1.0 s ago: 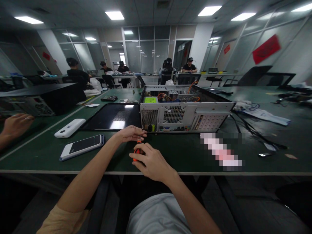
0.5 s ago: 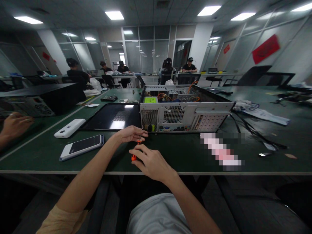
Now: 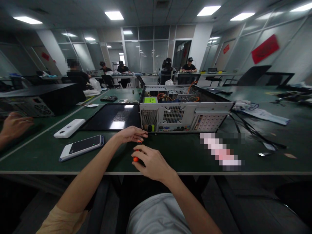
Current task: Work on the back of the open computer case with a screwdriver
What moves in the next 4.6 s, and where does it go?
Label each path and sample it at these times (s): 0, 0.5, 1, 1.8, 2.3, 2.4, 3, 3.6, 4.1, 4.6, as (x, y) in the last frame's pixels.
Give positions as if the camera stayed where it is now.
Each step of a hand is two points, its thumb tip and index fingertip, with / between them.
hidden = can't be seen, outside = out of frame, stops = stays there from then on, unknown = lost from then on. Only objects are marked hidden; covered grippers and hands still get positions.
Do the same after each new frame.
right hand: (133, 162)/(132, 157) (131, 162)/(134, 154) (135, 164)/(132, 157) (133, 159)/(139, 153) (132, 160)/(135, 152) (132, 164)/(136, 153) (134, 156)/(135, 153) (135, 159)/(135, 144) (132, 163)/(134, 150) (131, 160)/(134, 149)

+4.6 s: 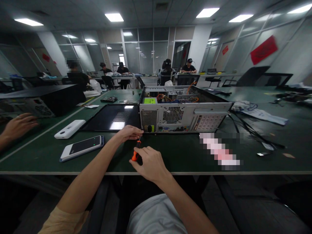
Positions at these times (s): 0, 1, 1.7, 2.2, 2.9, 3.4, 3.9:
orange and black screwdriver: (137, 148) (163, 132) (146, 127) (143, 128) stops
left hand: (146, 133)/(142, 133) (133, 99)/(132, 101) (155, 105)/(142, 93) (146, 104)/(144, 96) (149, 108)/(143, 94) (149, 108)/(140, 92) (147, 109)/(141, 93)
right hand: (131, 160)/(134, 149) (158, 149)/(162, 134) (140, 140)/(144, 127) (137, 140)/(141, 128) (138, 139)/(142, 128) (137, 140)/(142, 129) (135, 139)/(142, 131)

